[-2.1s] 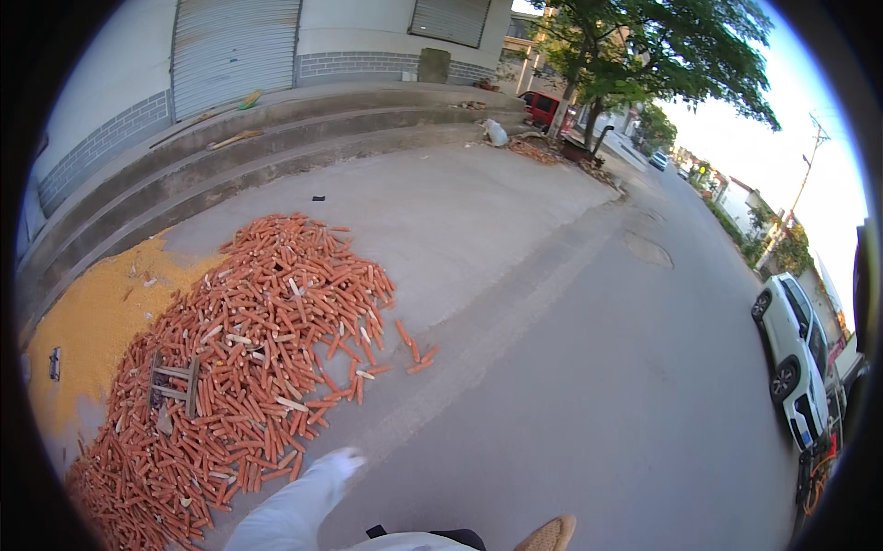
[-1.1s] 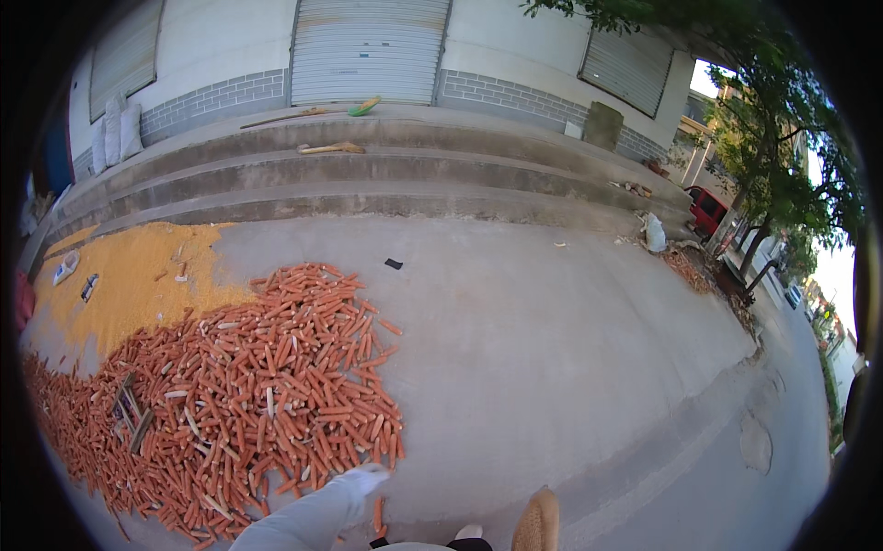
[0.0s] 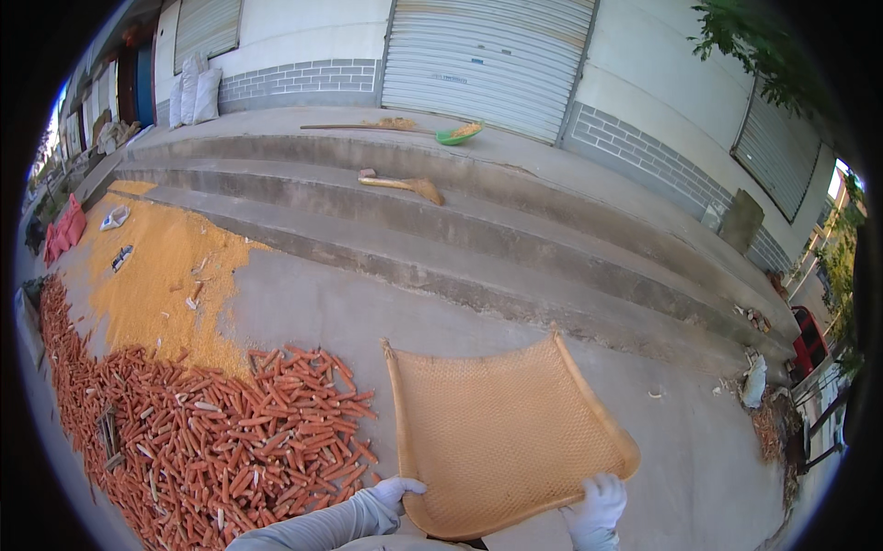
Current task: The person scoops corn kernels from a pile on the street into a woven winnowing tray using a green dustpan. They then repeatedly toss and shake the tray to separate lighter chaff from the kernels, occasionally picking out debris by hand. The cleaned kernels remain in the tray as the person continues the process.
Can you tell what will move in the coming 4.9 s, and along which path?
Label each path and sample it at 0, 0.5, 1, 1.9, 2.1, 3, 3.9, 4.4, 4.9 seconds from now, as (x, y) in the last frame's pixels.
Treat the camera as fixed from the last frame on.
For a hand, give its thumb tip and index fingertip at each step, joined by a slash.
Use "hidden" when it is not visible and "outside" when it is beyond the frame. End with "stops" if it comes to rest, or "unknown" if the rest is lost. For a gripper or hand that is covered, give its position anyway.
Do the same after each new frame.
woven winnowing tray: (497, 434) (455, 271) (427, 215) (432, 246) (430, 244) (430, 231) (451, 233) (445, 230) (435, 227)
green shovel with wooden handle: (453, 136) (453, 136) (453, 136) (453, 136) (453, 136) (453, 136) (421, 176) (411, 181) (401, 173)
left hand: (424, 490)/(434, 480) (416, 321)/(417, 310) (393, 234)/(395, 233) (400, 148)/(394, 146) (411, 143)/(407, 135) (403, 145)/(402, 145) (379, 164)/(380, 163) (399, 153)/(401, 152) (397, 147)/(398, 146)
right hand: (567, 500)/(587, 485) (493, 327)/(489, 335) (447, 253)/(445, 257) (417, 273)/(417, 273) (410, 265)/(415, 267) (410, 238)/(410, 243) (423, 244)/(429, 249) stops

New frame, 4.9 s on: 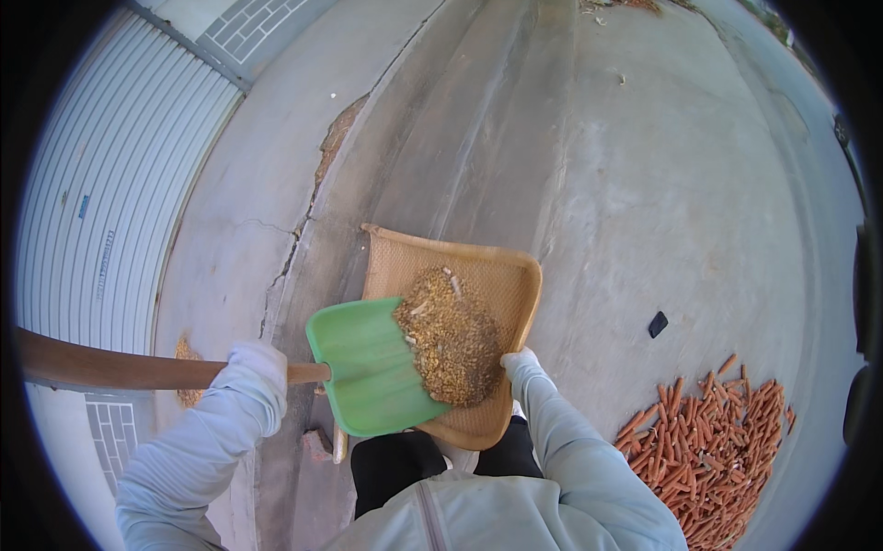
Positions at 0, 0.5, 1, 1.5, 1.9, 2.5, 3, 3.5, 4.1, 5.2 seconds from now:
woven winnowing tray: (453, 328) (443, 337) (450, 335) (437, 339) (443, 349) (443, 350) (435, 367) (476, 403) (502, 404) (672, 200)
green shovel with wooden handle: (370, 368) (269, 406) (233, 400) (238, 204) (249, 220) (236, 226) (236, 226) (236, 226) (236, 226) hidden
left hand: (267, 376)/(263, 373) (180, 446)/(172, 435) (205, 489)/(196, 474) (235, 334)/(230, 333) (235, 315)/(227, 311) (427, 441)/(428, 442) (471, 472)/(477, 476) (443, 516)/(445, 512) (433, 455)/(433, 448) (588, 197)/(577, 203)
right hand: (500, 361)/(504, 353) (504, 364)/(507, 354) (514, 368)/(516, 364) (499, 349)/(496, 344) (524, 382)/(519, 376) (550, 409)/(540, 403) (539, 311)/(546, 285) (578, 365)/(588, 350) (583, 458)/(605, 454) (725, 280)/(730, 284)

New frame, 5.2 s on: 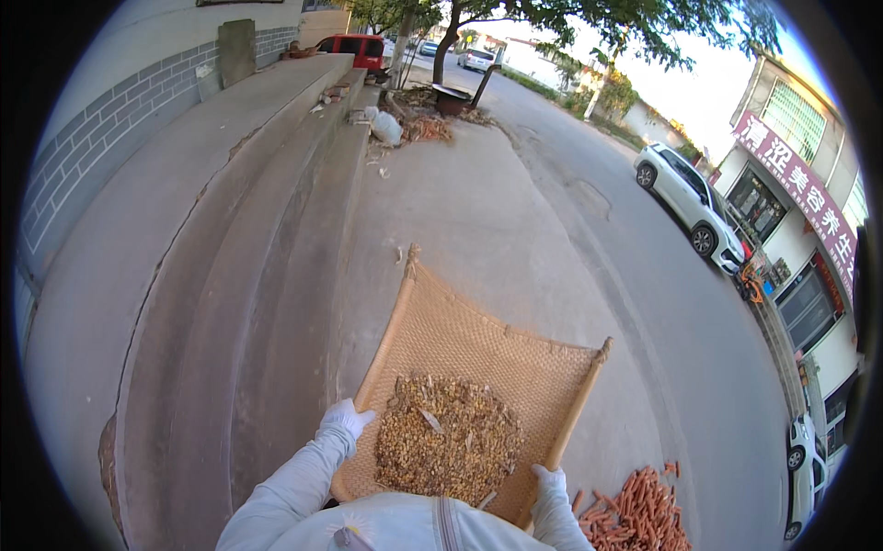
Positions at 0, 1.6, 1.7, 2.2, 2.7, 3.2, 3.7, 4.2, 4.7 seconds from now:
woven winnowing tray: (466, 402) (493, 227) (487, 221) (481, 181) (464, 150) (439, 136) (425, 118) (417, 116) (412, 105)
left hand: (368, 417)/(351, 414) (439, 224)/(426, 229) (436, 221)/(423, 225) (442, 177)/(432, 180) (427, 152)/(416, 156) (408, 138)/(397, 141) (401, 118)/(391, 122) (396, 122)/(388, 127) (392, 112)/(388, 117)
right hand: (528, 462)/(531, 460) (542, 265)/(544, 266) (538, 259)/(540, 260) (524, 213)/(527, 215) (499, 162)/(502, 166) (471, 143)/(473, 146) (454, 124)/(456, 125) (442, 115)/(443, 117) (439, 106)/(440, 108)

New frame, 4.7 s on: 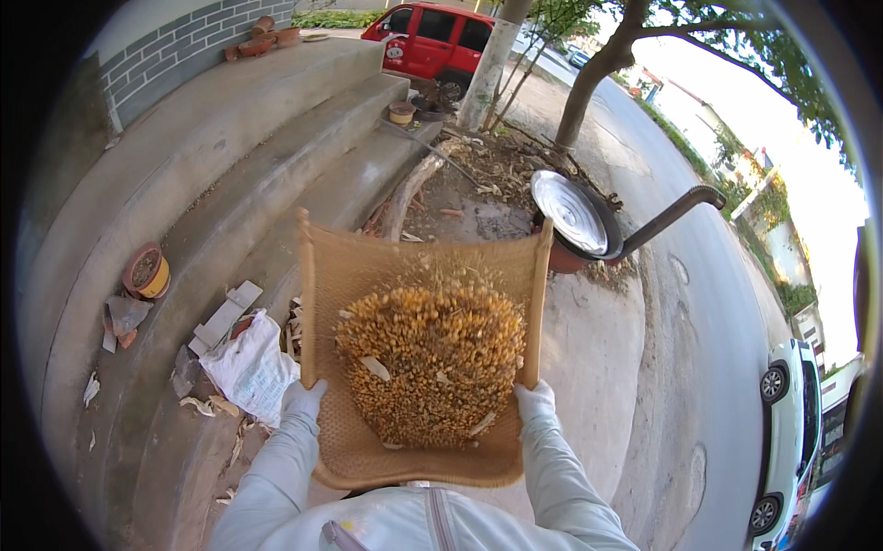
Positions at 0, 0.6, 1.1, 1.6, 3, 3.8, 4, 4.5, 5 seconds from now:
woven winnowing tray: (421, 355) (411, 345) (393, 326) (404, 335) (414, 325) (413, 377) (413, 365) (407, 381) (408, 366)
left hand: (322, 388)/(311, 392) (312, 387)/(298, 387) (294, 384)/(282, 387) (306, 389)/(294, 388) (320, 365)/(309, 369) (322, 394)/(307, 398) (322, 391)/(309, 394) (323, 400)/(310, 403) (316, 387)/(297, 384)
right hand: (516, 390)/(521, 387) (505, 380)/(510, 377) (498, 352)/(503, 349) (508, 363)/(512, 359) (513, 357)/(518, 355) (497, 394)/(504, 392) (506, 389)/(512, 385) (496, 402)/(502, 398) (496, 374)/(502, 374)

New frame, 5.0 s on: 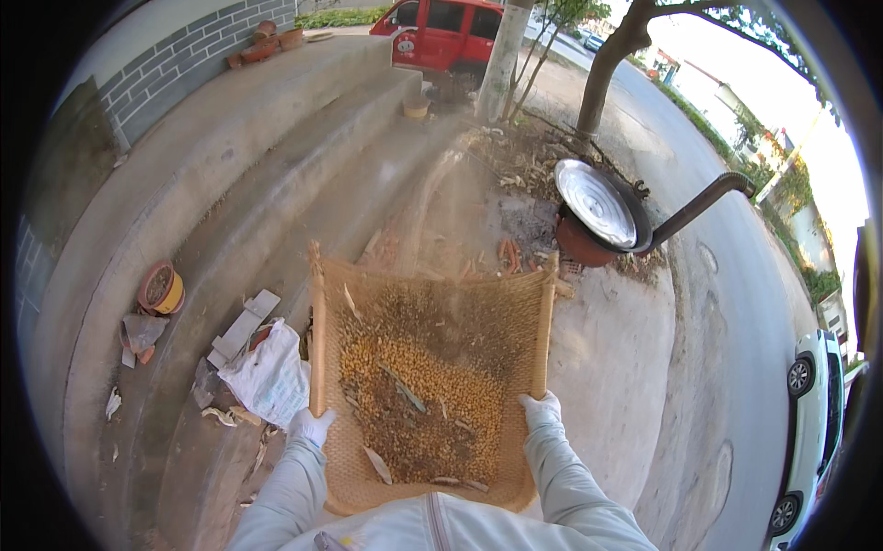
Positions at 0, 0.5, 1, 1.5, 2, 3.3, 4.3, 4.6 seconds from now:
woven winnowing tray: (428, 388) (429, 375) (438, 361) (438, 369) (432, 391) (430, 388) (412, 380) (414, 384)
left hand: (332, 411)/(314, 407) (344, 410)/(333, 413) (340, 410)/(331, 407) (342, 411)/(330, 411) (343, 422)/(331, 423) (341, 425)/(329, 426) (318, 422)/(306, 421) (328, 419)/(312, 411)
right hand: (522, 395)/(529, 394) (531, 364)/(539, 361) (544, 372)/(554, 369) (541, 382)/(548, 379) (527, 395)/(536, 392) (531, 387)/(539, 385) (507, 379)/(514, 376) (514, 371)/(522, 369)

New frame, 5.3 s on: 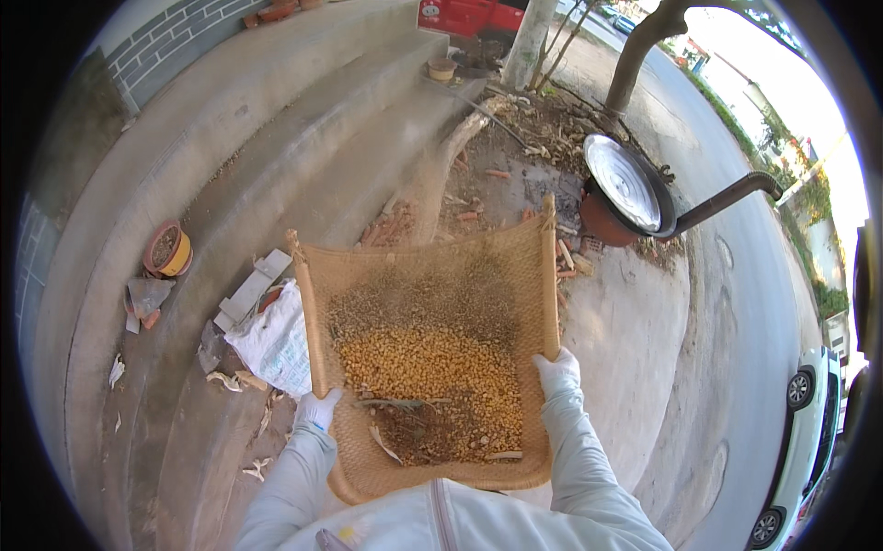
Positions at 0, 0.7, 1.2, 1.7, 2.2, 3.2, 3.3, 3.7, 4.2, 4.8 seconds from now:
woven winnowing tray: (433, 364) (448, 357) (445, 373) (441, 367) (442, 351) (440, 364) (440, 364) (433, 361) (442, 328) (450, 331)
left hand: (341, 388)/(327, 392) (350, 386)/(335, 391) (354, 387)/(340, 393) (350, 388)/(334, 390) (355, 372)/(340, 378) (344, 384)/(325, 389) (342, 384)/(323, 389) (328, 389)/(314, 390) (336, 378)/(329, 380) (343, 370)/(331, 368)
right hand: (538, 354)/(546, 352) (554, 360)/(562, 357) (547, 371)/(556, 369) (544, 365)/(552, 363) (548, 356)/(553, 354) (537, 383)/(542, 378) (535, 382)/(540, 377) (535, 376)/(542, 372) (571, 336)/(579, 333) (574, 359)/(580, 350)

